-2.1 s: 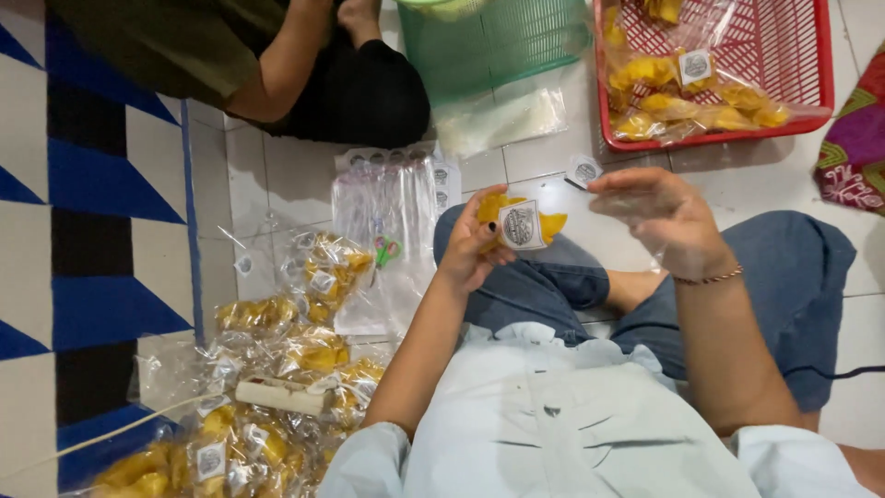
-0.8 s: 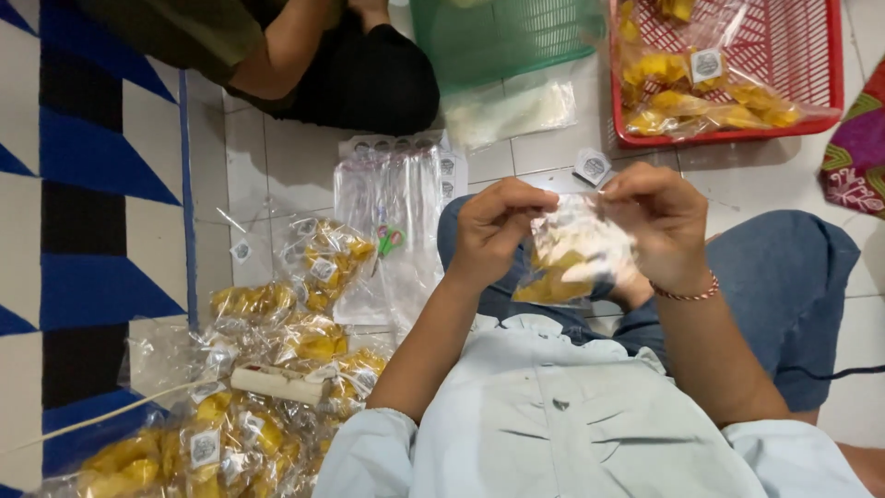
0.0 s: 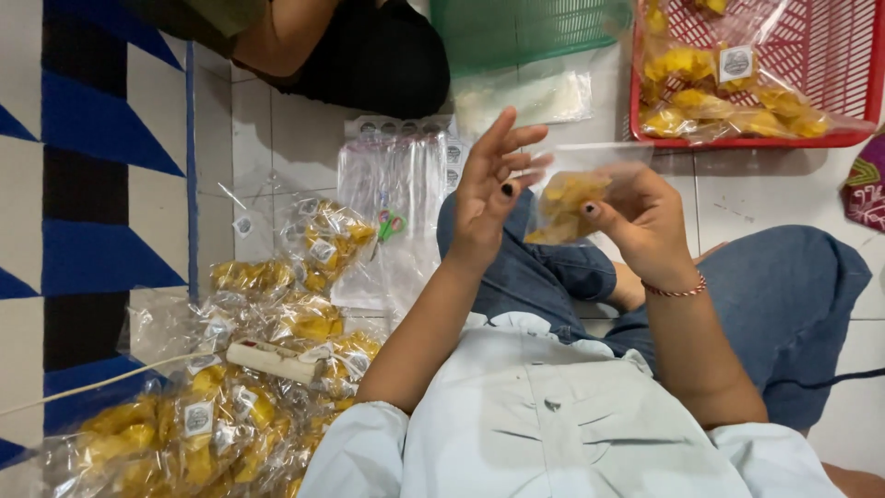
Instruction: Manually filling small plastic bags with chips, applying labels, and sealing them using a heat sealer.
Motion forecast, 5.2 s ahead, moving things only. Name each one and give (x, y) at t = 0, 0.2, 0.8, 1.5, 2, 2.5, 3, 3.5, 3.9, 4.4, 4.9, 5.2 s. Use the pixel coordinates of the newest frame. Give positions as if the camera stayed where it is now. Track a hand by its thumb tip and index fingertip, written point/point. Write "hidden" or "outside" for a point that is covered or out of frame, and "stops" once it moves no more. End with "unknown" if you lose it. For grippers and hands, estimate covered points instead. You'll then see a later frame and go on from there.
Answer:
small labeled bag of chips: (573, 202) (574, 200) (578, 211) (553, 214) (620, 225) (870, 62) (789, 85) (773, 73) (771, 70) (774, 86) (801, 77) (801, 77)
small labeled bag of chips: (736, 64) (736, 64) (736, 64) (736, 64) (736, 64) (736, 64) (736, 64) (736, 64) (736, 64) (736, 64) (703, 76) (687, 83)
left hand: (510, 183)/(509, 109) (579, 207)/(572, 149) (579, 202)/(588, 148) (541, 224)/(549, 176) (593, 233)/(633, 207) (585, 258)/(577, 237) (587, 238)/(573, 225) (582, 234)/(570, 223) (582, 230)/(570, 218) stops
right hand: (586, 206)/(591, 180) (584, 198)/(602, 169) (601, 193)/(605, 183) (620, 199)/(615, 189) (641, 217)/(630, 220) outside (829, 75)/(840, 60) (701, 52)/(711, 28) (807, 76)/(801, 68) (799, 119)/(789, 94) (689, 23)/(689, 9) (692, 60)/(691, 34)

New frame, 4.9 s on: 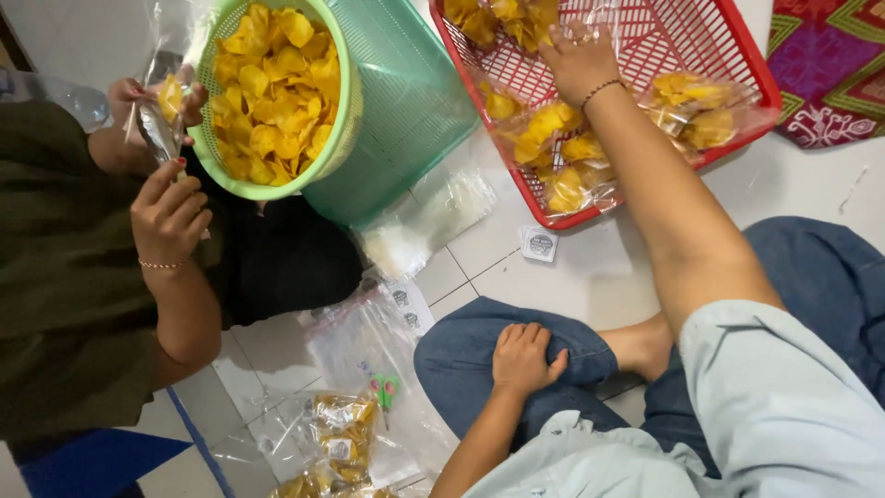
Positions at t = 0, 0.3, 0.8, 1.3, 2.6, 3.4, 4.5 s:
small labeled bag of chips: (595, 97) (586, 103) (612, 104) hidden hidden hidden hidden
unlabeled clear bag of chips: (545, 127) (545, 127) (545, 127) (545, 127) (545, 127) (572, 148) (501, 412)
left hand: (563, 349)/(545, 335) (559, 345)/(541, 332) (563, 341)/(546, 332) (564, 344)/(545, 332) (567, 352)/(546, 339) (564, 362)/(552, 346) (527, 427)/(486, 378)
right hand: (553, 62)/(546, 43) (578, 85)/(562, 57) (610, 65)/(611, 62) (614, 128)/(642, 111) (627, 106)/(639, 74) (611, 149)/(604, 141) (543, 236)/(542, 235)

